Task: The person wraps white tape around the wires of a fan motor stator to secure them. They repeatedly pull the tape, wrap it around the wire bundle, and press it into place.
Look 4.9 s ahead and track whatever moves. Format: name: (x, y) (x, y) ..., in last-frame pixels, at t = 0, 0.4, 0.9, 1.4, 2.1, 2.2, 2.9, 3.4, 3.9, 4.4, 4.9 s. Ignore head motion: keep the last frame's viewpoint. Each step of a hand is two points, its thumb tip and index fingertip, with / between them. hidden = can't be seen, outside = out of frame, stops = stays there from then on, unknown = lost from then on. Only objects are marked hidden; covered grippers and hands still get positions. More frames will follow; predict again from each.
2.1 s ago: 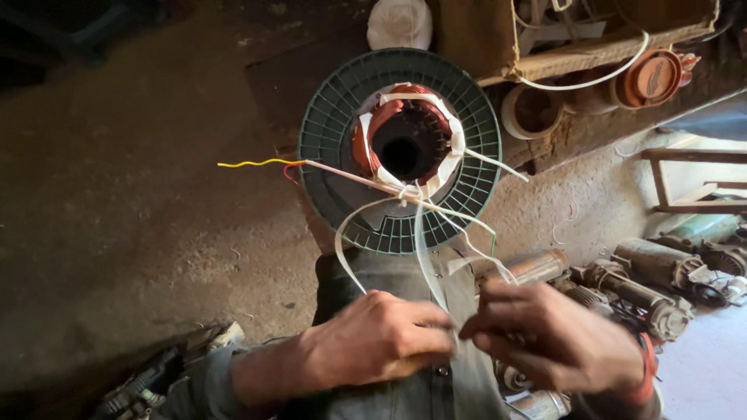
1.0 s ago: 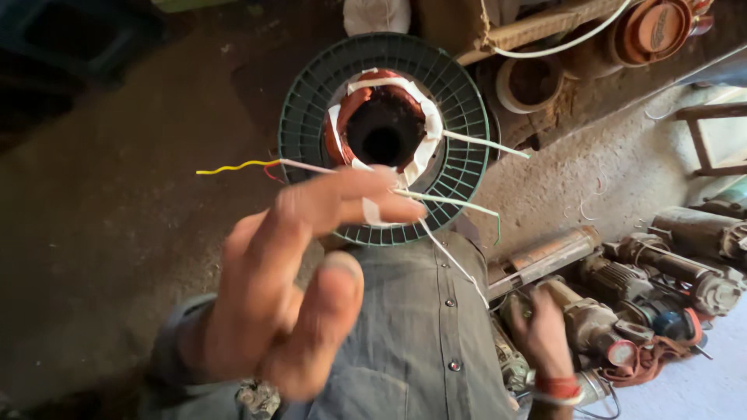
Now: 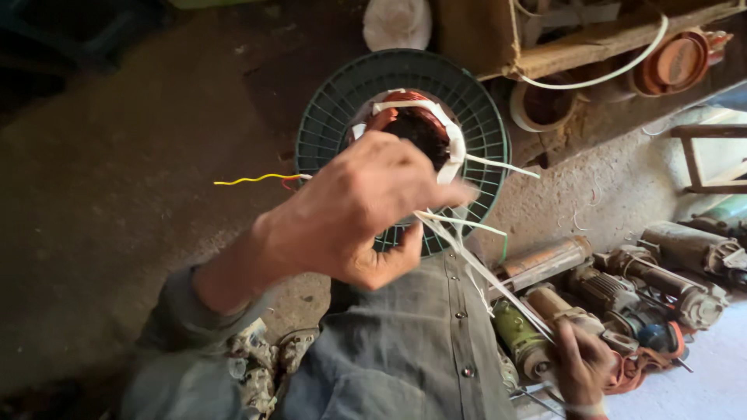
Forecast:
copper-wound motor stator with lead wires: (414, 134) (416, 153) (403, 149) (408, 148) (395, 138) (397, 137) (397, 143) (399, 142) (400, 146) (405, 145) (403, 154)
white binding tape strip: (484, 274) (456, 251) (461, 228) (460, 224) (424, 179) (423, 180) (449, 215) (479, 203) (439, 215) (449, 216) (448, 222)
left hand: (404, 231)/(454, 201) (420, 225)/(414, 198) (417, 219)/(406, 209) (415, 216)/(402, 200) (405, 197)/(398, 191) (403, 203)/(401, 190) (397, 197)/(408, 187) (407, 209)/(405, 197) (410, 212)/(400, 201) (412, 209)/(397, 200) (416, 214)/(400, 208)
right hand: (552, 327)/(546, 329) (515, 277)/(529, 263) (496, 247)/(478, 255) (460, 252)/(476, 214) (430, 205)/(422, 178) (430, 204)/(425, 178) (445, 222)/(461, 222) (460, 212)/(493, 238) (448, 223)/(494, 255) (466, 222)/(518, 262) (451, 226)/(498, 264)

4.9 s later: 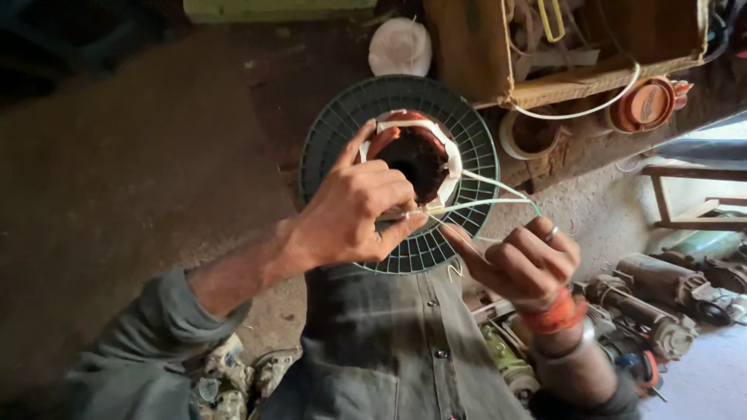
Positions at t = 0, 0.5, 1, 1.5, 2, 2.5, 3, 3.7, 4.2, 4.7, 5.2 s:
white binding tape strip: (449, 228) (439, 217) (443, 215) (483, 207) (479, 262) (509, 313) (451, 330) (369, 242) (361, 250) (360, 258) (478, 261)
left hand: (420, 218)/(406, 212) (420, 211)/(406, 199) (411, 245)/(415, 182) (429, 247)/(418, 208) (426, 217)/(419, 205) (428, 222)/(461, 197) (399, 339)/(398, 324) (462, 300)/(464, 292) (434, 328)/(399, 336) (458, 304)/(440, 311) (439, 275)/(434, 258)
right hand: (452, 232)/(496, 269) (446, 220)/(464, 248) (466, 219)/(462, 223) (455, 200)/(459, 196) (594, 303)/(563, 303) outside/(693, 415) (721, 382)/(712, 369) (423, 340)/(421, 325) (458, 318)/(459, 312) (483, 275)/(504, 259) (512, 163)/(512, 157)

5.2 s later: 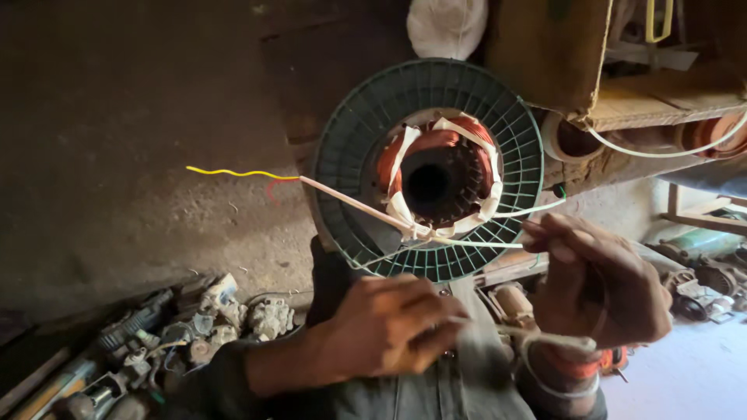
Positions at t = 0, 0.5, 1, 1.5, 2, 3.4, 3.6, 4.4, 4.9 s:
white binding tape strip: (514, 333) (481, 292) (408, 206) (397, 270) (471, 269) (482, 307) (466, 293) (500, 382) (490, 305)
left hand: (463, 328)/(462, 312) (433, 284)/(428, 264) (417, 249)/(386, 205) (428, 351)/(435, 341) (388, 294)/(353, 280) outside (511, 391)/(568, 330) (504, 282)/(613, 281) (512, 253)/(607, 257)
right hand: (575, 232)/(577, 224) (502, 215)/(500, 206) (472, 232)/(452, 212) (499, 245)/(478, 234) (629, 368)/(638, 360) (516, 405)/(510, 381) (507, 328)/(497, 324) (540, 342)/(547, 353) (495, 314)/(503, 295)

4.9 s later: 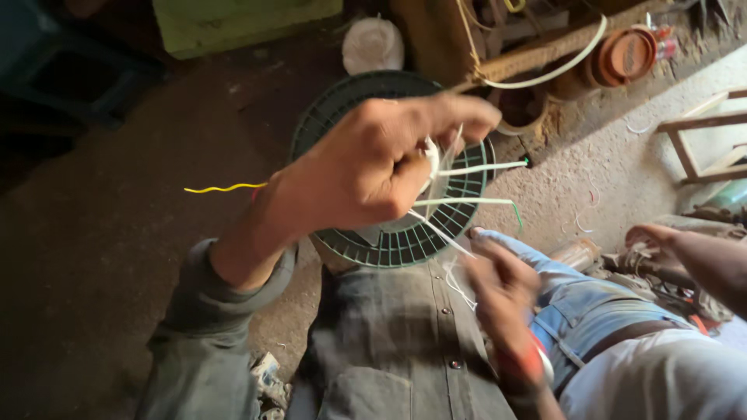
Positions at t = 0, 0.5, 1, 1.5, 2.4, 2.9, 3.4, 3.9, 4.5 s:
copper-wound motor stator with lead wires: (420, 161) (386, 156) (375, 152) (372, 151) (365, 139) (367, 144) (362, 135) (354, 134) (366, 134)
white binding tape strip: (444, 237) (439, 270) (429, 236) (411, 220) (430, 209) (422, 228) (408, 177) (427, 194) (410, 198)
left hand: (409, 157)/(471, 128) (400, 225)/(395, 197) (391, 219)/(389, 196) (388, 217)/(390, 195) (393, 205)/(388, 189) (393, 202)/(385, 187) (393, 200)/(384, 193) (396, 199)/(377, 182) (379, 192)/(367, 185)
right hand: (473, 263)/(477, 245) (505, 270)/(519, 257) (453, 209)/(437, 210) (417, 222)/(430, 230) (475, 186)/(485, 224) (440, 259)/(456, 265) (397, 174)/(405, 176) (407, 194)/(417, 197) (386, 193)/(404, 200)

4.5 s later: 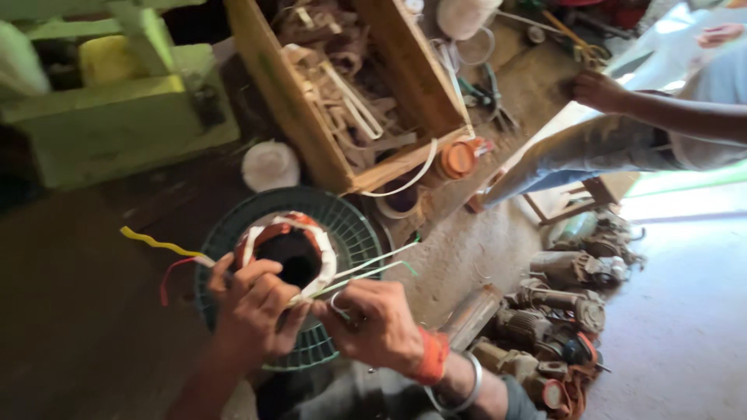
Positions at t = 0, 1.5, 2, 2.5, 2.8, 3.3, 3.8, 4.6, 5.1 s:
copper-wound motor stator with lead wires: (286, 259) (273, 270) (267, 274) (270, 272) (269, 272) (277, 268) stops
white binding tape strip: (336, 303) (328, 339) stops
long curved white sleeving tube: (409, 184) (409, 184) (409, 184) (409, 184) (409, 184) (409, 184) (409, 184) (409, 184) (266, 99)
left hand: (307, 302)/(294, 299) (324, 304)/(312, 300) (312, 319)/(315, 305) (309, 322)/(317, 304) (302, 325)/(317, 300) (310, 325)/(312, 306) (306, 320)/(314, 303) (298, 328)/(314, 307) (297, 333)/(317, 310)
right hand: (314, 306)/(332, 309) (416, 300)/(422, 285) (342, 333)/(335, 313) (348, 348)/(338, 331) (333, 327)/(315, 317) (363, 286)/(364, 277) (406, 253)/(385, 253) (334, 207)/(316, 204) (312, 202)/(293, 129)

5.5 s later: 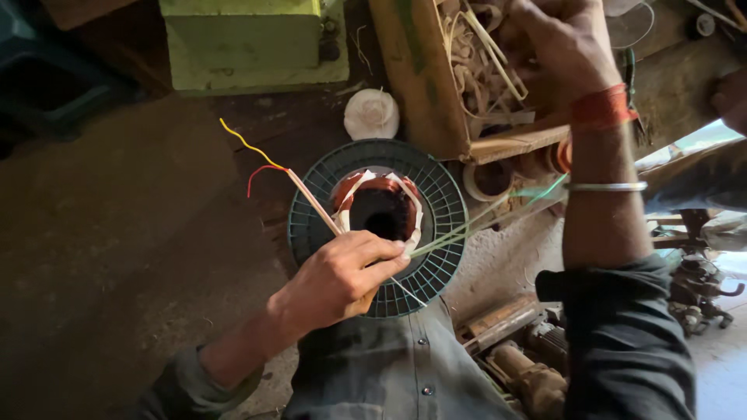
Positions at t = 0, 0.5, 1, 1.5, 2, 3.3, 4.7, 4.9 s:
copper-wound motor stator with lead wires: (377, 211) (356, 206) (353, 209) (351, 213) (312, 199) (334, 182) (369, 225) (369, 228)
white binding tape strip: (410, 293) (410, 293) (410, 293) (410, 293) hidden (465, 348) (443, 312) (464, 297)
long curved white sleeving tube: (551, 13) outside stops
left hand: (379, 278)/(402, 261) (354, 264)/(374, 251) unknown
right hand: (512, 3)/(502, 16) (436, 247)/(439, 265) (428, 210)/(411, 199) (415, 199)/(402, 197) (369, 303)/(358, 279) (652, 415)/outside (510, 346)/(513, 322) (537, 347)/(546, 323)

